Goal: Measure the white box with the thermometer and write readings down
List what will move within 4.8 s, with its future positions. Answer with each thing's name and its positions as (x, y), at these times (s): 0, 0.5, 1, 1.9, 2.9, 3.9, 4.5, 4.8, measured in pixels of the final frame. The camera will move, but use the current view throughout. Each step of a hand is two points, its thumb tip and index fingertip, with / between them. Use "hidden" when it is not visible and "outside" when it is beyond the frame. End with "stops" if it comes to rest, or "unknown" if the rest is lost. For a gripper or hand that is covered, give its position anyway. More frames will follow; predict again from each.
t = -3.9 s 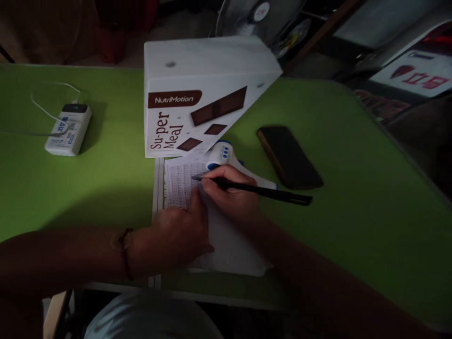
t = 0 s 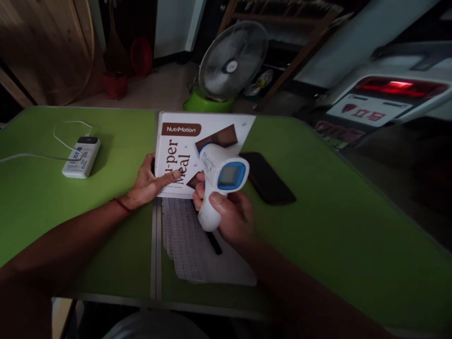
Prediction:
white NutriMotion box: (198, 153) (198, 153) (198, 153) (196, 151) hidden (188, 136) stops
black pen: (213, 240) (213, 240) (213, 240) (213, 240) (213, 240) (239, 198) (240, 200) (240, 204)
right hand: (203, 190)/(198, 192) (203, 190)/(197, 190) (198, 190)/(196, 193) (193, 196)/(194, 192) (204, 196)/(208, 195) (209, 189)/(198, 187) (202, 196)/(203, 199) (199, 196)/(204, 200)

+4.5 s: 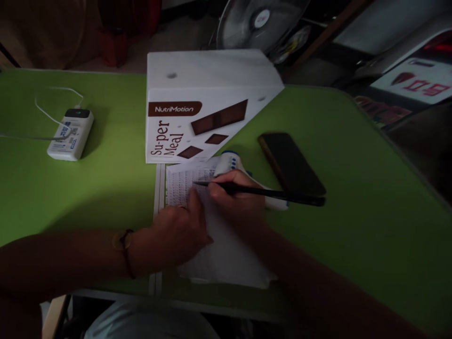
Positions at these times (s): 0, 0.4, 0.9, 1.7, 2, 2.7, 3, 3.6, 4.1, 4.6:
left hand: (208, 235)/(197, 201) (202, 229)/(197, 204) (205, 233)/(198, 202) (198, 226)/(198, 205) stops

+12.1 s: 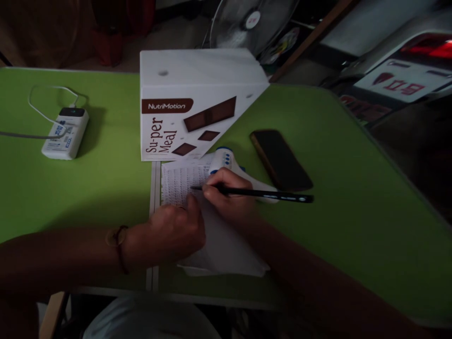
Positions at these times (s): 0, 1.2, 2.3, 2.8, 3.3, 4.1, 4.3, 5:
black pen: (252, 193) (255, 194) (251, 193) (250, 194) (252, 193) (257, 191) (255, 191) (216, 214)
left hand: (194, 223)/(191, 206) (194, 222)/(190, 207) (194, 224)/(190, 208) (193, 223)/(191, 208) (193, 223)/(190, 209) (192, 224)/(188, 210) (193, 224)/(188, 210) (188, 175)/(186, 159)
right hand: (201, 187)/(210, 191) (203, 186)/(211, 192) (202, 188)/(209, 194) (203, 189)/(208, 194) (204, 188)/(210, 193) (204, 188)/(212, 191) (205, 188)/(211, 192) (207, 188)/(185, 189)

